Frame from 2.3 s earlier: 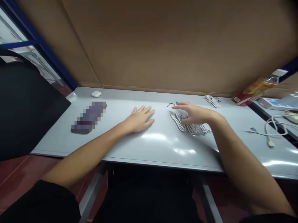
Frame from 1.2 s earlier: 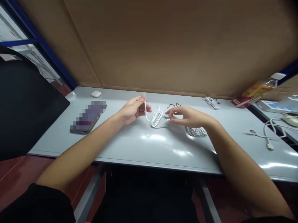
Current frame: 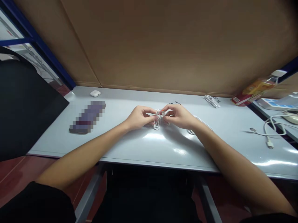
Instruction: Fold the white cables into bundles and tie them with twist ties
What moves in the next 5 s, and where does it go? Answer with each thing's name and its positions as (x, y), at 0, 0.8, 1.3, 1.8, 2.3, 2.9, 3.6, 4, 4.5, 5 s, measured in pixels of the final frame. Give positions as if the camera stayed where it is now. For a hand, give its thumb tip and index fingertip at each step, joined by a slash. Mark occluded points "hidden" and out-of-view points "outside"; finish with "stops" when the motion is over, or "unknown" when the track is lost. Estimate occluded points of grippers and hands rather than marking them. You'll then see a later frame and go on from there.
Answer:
white cable: (157, 121) (155, 114) (155, 114) (156, 114) (157, 116) (159, 117) (159, 119) (159, 118) (160, 121) (161, 119)
left hand: (162, 118)/(160, 116) (127, 90)/(130, 88) (124, 94)/(126, 96) (131, 102)/(133, 98) (150, 112)/(151, 111) (155, 117)/(159, 119) (158, 116)/(158, 113) (157, 116)/(158, 114) (160, 123)/(160, 127) (160, 122)/(160, 123)
right hand: (163, 118)/(161, 116) (177, 106)/(177, 105) (183, 107)/(180, 105) (177, 109)/(175, 107) (164, 116)/(164, 109) (160, 115)/(163, 105) (156, 119)/(163, 123) (155, 121)/(164, 124) (158, 124)/(163, 129) (161, 112)/(168, 122)

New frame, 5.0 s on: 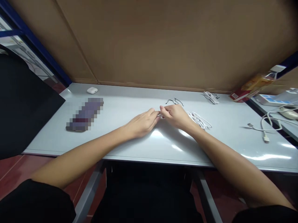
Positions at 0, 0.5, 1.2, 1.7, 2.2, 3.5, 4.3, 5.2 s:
white cable: (160, 115) (160, 116) (158, 104) (163, 114) (159, 104) (157, 105) (152, 120) (155, 108)
black twist tie: (170, 101) (170, 101) (171, 100) (169, 99) (164, 107) (156, 108) (154, 115) (155, 108)
left hand: (159, 119)/(159, 119) (161, 120)/(154, 122) (155, 108)/(146, 114) (159, 116)/(152, 120) (157, 108)/(156, 112) (155, 107)/(159, 103) (156, 109)/(155, 119) (157, 110)/(160, 123)
right hand: (160, 108)/(167, 119) (161, 109)/(172, 116) (177, 104)/(179, 105) (174, 103)/(176, 107) (160, 113)/(167, 118) (155, 109)/(157, 114) (158, 117)/(157, 125) (162, 108)/(160, 116)

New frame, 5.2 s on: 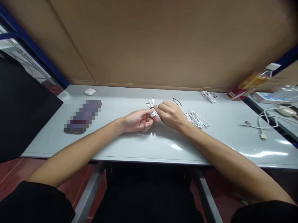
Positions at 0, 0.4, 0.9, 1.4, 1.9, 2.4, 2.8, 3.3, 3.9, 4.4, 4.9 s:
white cable: (152, 108) (153, 103) (156, 102) (153, 108) (151, 110) (150, 114) (145, 105) (142, 101) (144, 99) stops
white cable: (187, 116) (187, 116) (187, 116) (187, 116) (187, 116) (187, 116) (187, 116) (187, 116) (160, 124) stops
black twist tie: (153, 108) (152, 107) (153, 106) (153, 107) (153, 108) (151, 114) (148, 107) (145, 102) stops
left hand: (154, 110)/(158, 122) (153, 109)/(152, 118) (153, 106)/(152, 115) (154, 109)/(149, 120) (152, 110)/(147, 120) (154, 117)/(151, 115) (149, 112)/(150, 110) (143, 107)/(145, 103) (156, 120)/(159, 118) (153, 120)/(155, 120) (153, 117)/(152, 115)
right hand: (159, 108)/(158, 116) (157, 108)/(155, 114) (155, 109)/(155, 113) (158, 108)/(160, 118) (155, 110)/(158, 118) (156, 114)/(156, 118) (179, 98)/(179, 102) (185, 116)/(180, 109) (160, 113)/(156, 112) (159, 124)/(157, 121) (165, 122)/(163, 116)

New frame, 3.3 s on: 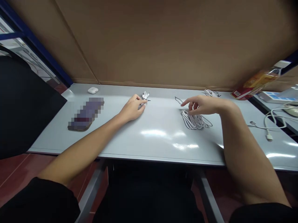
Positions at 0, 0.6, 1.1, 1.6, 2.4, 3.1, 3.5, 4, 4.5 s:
white cable: (188, 120) (162, 123) (162, 124) (162, 121) (155, 119) (153, 116) (150, 116) (148, 120) (143, 118)
left hand: (145, 106)/(148, 102) (158, 119)/(161, 116) (155, 119)/(157, 119) (155, 115)/(154, 114) (152, 103)/(148, 105) (144, 92)/(146, 94) (144, 91)/(148, 93) (154, 101)/(159, 103) (121, 78)/(129, 68)
right hand: (188, 115)/(182, 107) (162, 111)/(158, 111) (162, 122)/(159, 120) (167, 121)/(165, 115) (163, 111)/(159, 114) (155, 124)/(152, 112) (155, 123)/(153, 109) (152, 125)/(150, 114) (163, 118)/(159, 117)

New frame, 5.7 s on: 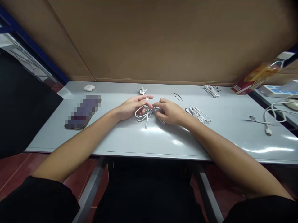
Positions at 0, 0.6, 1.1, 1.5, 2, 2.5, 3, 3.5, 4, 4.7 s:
white cable: (146, 114) (149, 113) (151, 117) (151, 118) (153, 116) (152, 115) (151, 115) (151, 116) (143, 110) (145, 113)
left hand: (149, 100)/(154, 98) (150, 103)/(151, 98) (152, 108)/(150, 115) (155, 105)/(151, 115) (148, 103)/(146, 109) (154, 105)/(155, 105) (156, 109)/(149, 105) (158, 116)/(151, 114) (129, 93)/(128, 94) (131, 104)/(134, 99)
right hand: (158, 112)/(151, 110) (157, 110)/(155, 111) (157, 107)/(156, 111) (153, 109)/(159, 115) (157, 108)/(156, 113) (157, 107)/(155, 104) (156, 111)/(155, 106) (156, 114)/(155, 116) (176, 99)/(175, 98) (172, 104)/(173, 102)

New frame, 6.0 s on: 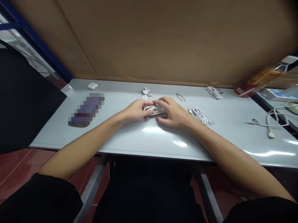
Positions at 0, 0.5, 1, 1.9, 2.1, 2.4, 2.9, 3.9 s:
white cable: (154, 110) (156, 113) (161, 113) (161, 105) (161, 105) (158, 102) (155, 99) (161, 104)
black twist tie: (179, 98) (179, 98) (179, 98) (179, 96) (177, 96) (173, 89) (157, 103) (157, 99)
left hand: (157, 113)/(159, 111) (159, 116)/(160, 117) (157, 115)/(155, 115) (159, 111)/(152, 115) (158, 110)/(152, 114) (157, 106)/(153, 112) (156, 100)/(155, 107) (160, 103)/(151, 113)
right hand: (158, 117)/(153, 105) (162, 114)/(165, 118) (160, 116)/(172, 118) (183, 101)/(184, 102) (184, 101)/(184, 104) (177, 94)/(177, 98) (160, 106)/(160, 109) (157, 113)/(155, 94)

